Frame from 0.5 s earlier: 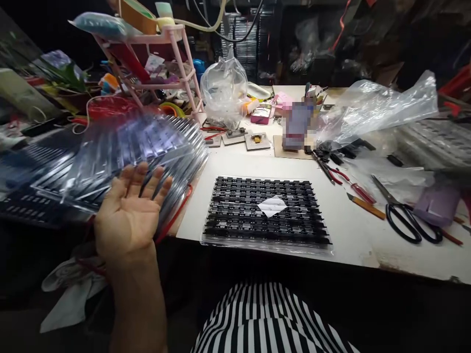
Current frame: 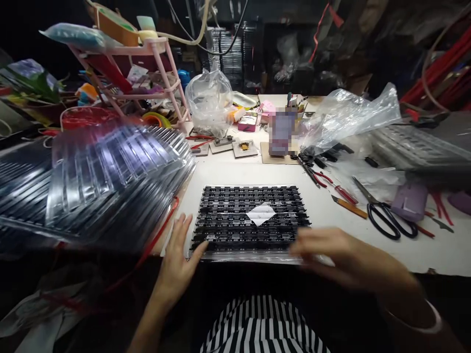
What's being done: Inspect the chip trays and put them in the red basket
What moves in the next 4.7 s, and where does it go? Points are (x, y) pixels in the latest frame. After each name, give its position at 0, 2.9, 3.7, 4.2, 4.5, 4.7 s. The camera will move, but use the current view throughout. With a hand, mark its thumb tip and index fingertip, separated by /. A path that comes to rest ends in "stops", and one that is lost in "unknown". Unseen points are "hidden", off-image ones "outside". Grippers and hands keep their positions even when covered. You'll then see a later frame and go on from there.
clear tray of black chips: (252, 220) (252, 220) (252, 220) (252, 220) (240, 211) (251, 213)
red-handled cutting pliers: (315, 175) (317, 183) (338, 188) (291, 178) stops
right hand: (252, 235)/(246, 233) (256, 167)/(260, 165) (275, 165)/(277, 165) (261, 188)/(255, 184) (261, 219)/(257, 210) (265, 218)/(259, 210)

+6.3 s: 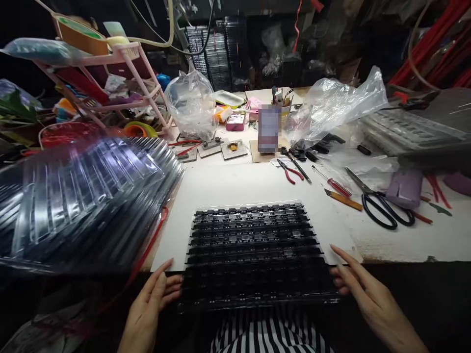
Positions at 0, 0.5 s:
right hand: (291, 263)/(284, 246) (263, 214)/(255, 211)

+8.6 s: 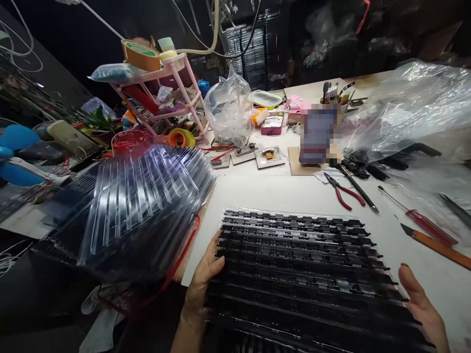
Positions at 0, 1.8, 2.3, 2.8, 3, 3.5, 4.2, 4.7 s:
clear tray of black chips: (298, 275) (293, 291) (298, 291) (301, 278) (298, 276) (294, 272) (287, 259) (286, 261)
left hand: (173, 251)/(172, 224) (170, 239)/(164, 223) (176, 242)/(170, 225) (166, 251)/(168, 229) (169, 251)/(167, 230) (174, 252)/(168, 227) (164, 250)/(170, 230) (165, 258)/(167, 230)
right hand: (343, 265)/(321, 251) (332, 252)/(298, 239) (324, 261)/(305, 252) (328, 259)/(305, 242) (326, 258)/(302, 243) (326, 258)/(313, 251) unknown

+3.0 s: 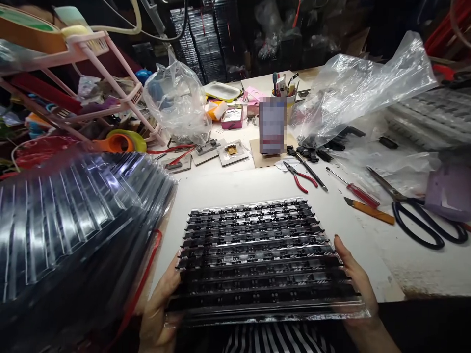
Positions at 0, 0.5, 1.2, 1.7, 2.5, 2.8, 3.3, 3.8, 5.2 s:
clear tray of black chips: (258, 259) (253, 256) (247, 245) (247, 247) (246, 261) (248, 257) (252, 252) stops
left hand: (133, 270)/(132, 244) (137, 270)/(131, 241) (125, 271)/(133, 245) (128, 279)/(131, 245) (121, 271)/(120, 251) (110, 279)/(113, 258) (122, 278)/(121, 252) (127, 275)/(126, 248) (129, 270)/(127, 247)
right hand: (277, 235)/(258, 227) (277, 236)/(267, 231) unknown

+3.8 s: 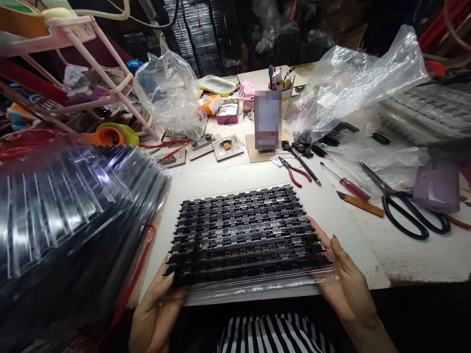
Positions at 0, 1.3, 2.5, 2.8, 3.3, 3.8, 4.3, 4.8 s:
clear tray of black chips: (244, 238) (244, 241) (240, 225) (239, 220) (238, 217) (239, 227) stops
left hand: (120, 268)/(119, 242) (122, 263)/(121, 241) (130, 266)/(128, 238) (130, 263)/(128, 235) (110, 263)/(120, 240) (109, 261)/(114, 238) (111, 254)/(125, 234) (113, 255)/(128, 236)
right hand: (281, 233)/(264, 216) (288, 232)/(269, 216) (281, 257)/(275, 236) (283, 236)/(273, 219) (270, 230)/(258, 215) (273, 230)/(256, 219) (276, 230)/(263, 215) (274, 230)/(262, 217)

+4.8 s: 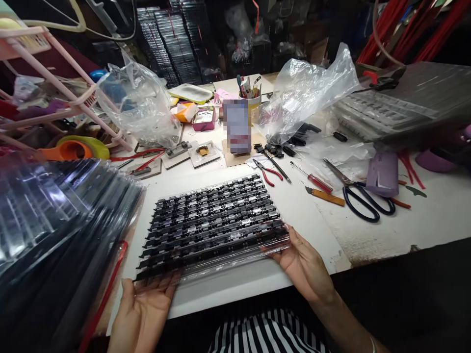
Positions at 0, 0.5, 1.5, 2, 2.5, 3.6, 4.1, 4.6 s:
clear tray of black chips: (212, 227) (214, 218) (210, 207) (210, 210) (217, 217) (214, 233) (210, 233) (205, 232)
left hand: (84, 273)/(101, 250) (82, 276)/(94, 252) (60, 288)/(84, 265) (53, 283)/(77, 265) (48, 282)/(75, 261) (65, 273)/(86, 245) unknown
right hand: (240, 225)/(229, 214) (240, 227)/(230, 213) (243, 225)/(235, 221) (241, 229)/(233, 232) (251, 228)/(236, 231) (256, 228)/(239, 237) unknown

